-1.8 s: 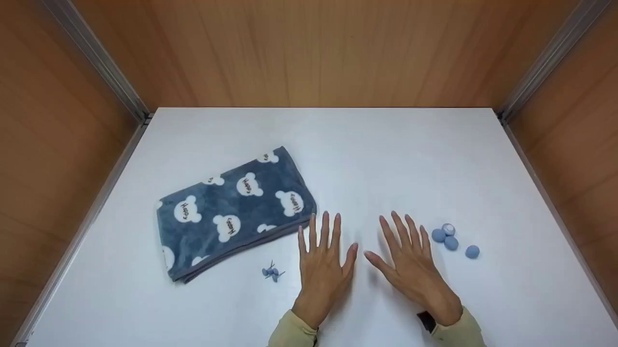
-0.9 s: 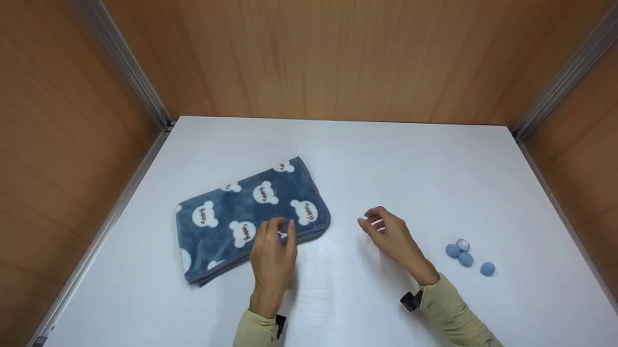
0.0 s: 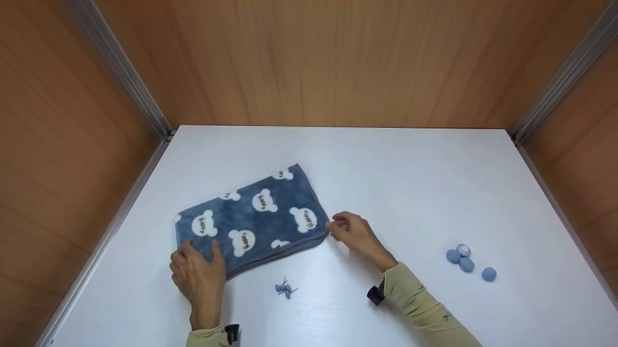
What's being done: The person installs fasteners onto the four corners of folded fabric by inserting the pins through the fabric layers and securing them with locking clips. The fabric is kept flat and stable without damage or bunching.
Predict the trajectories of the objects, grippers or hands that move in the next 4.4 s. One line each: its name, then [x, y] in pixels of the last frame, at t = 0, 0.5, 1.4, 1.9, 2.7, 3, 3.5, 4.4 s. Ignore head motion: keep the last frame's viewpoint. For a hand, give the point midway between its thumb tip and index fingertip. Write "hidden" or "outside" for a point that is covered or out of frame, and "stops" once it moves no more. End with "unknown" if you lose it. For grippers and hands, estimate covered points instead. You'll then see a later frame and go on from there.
left hand: [198, 243] [183, 256] [187, 250] [189, 242] [188, 239] [188, 238] [187, 240] [180, 259]
right hand: [326, 222] [318, 221] [312, 220] [312, 220] [311, 219] [311, 219] [311, 220] [316, 225]

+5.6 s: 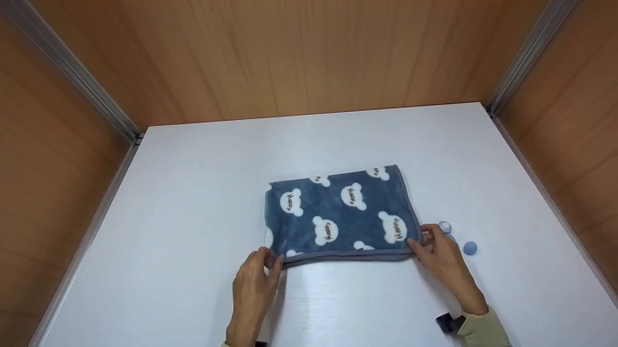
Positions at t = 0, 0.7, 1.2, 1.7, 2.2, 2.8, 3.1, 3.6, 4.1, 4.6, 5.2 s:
blue-headed fastener pin: hidden hidden hidden hidden [289, 283] [289, 283] [289, 283] [310, 272] hidden hidden [400, 239]
left hand: [273, 259] [275, 290] [280, 287] [285, 285] [283, 288] [282, 287] [283, 286] [309, 272] [345, 258] [370, 244] [397, 235]
right hand: [410, 235] [411, 235] [409, 234] [409, 234] [409, 234] [409, 234] [410, 234] [410, 233] [404, 229] [398, 222] [398, 227]

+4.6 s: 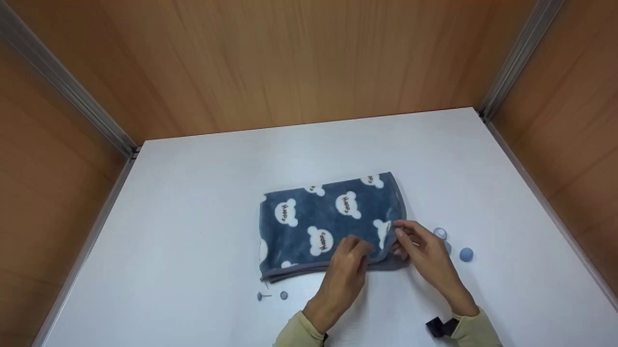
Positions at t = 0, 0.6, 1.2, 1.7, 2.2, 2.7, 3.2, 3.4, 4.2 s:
left hand: [364, 254] [391, 244] [396, 242] [383, 239] [379, 236] [380, 235] [384, 239] stops
right hand: [392, 230] [392, 235] [392, 237] [393, 239] [394, 236] [389, 236] [389, 243] [391, 242] [402, 235]

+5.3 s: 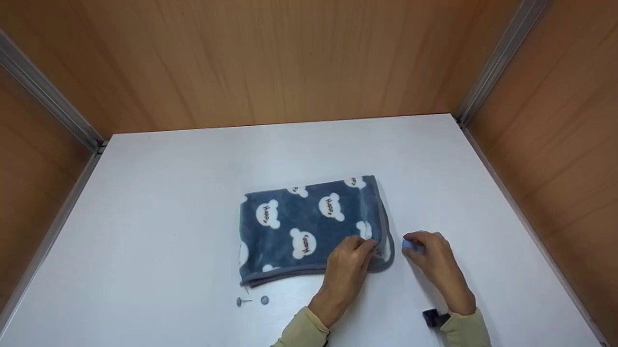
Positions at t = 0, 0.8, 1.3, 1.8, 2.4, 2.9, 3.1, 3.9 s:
round blue locking cap: [408, 245] [379, 222] [368, 229] [366, 231] [364, 232] [366, 230] [366, 230] hidden
left hand: [370, 247] [369, 246] [367, 245] [366, 245] [366, 243] [366, 242] [364, 241] [341, 229]
right hand: [400, 245] [375, 222] [365, 227] [364, 230] [365, 231] [369, 230] [368, 231] [352, 217]

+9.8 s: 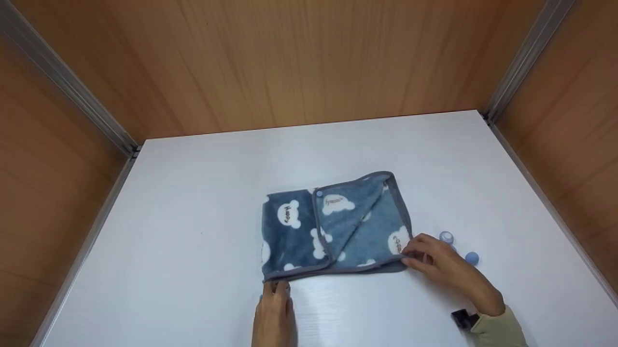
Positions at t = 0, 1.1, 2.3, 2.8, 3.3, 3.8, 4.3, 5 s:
left hand: [284, 293] [285, 294] [366, 271] [387, 267] [397, 263] [399, 257] [398, 256] [395, 252]
right hand: [399, 259] [399, 257] [401, 246] stops

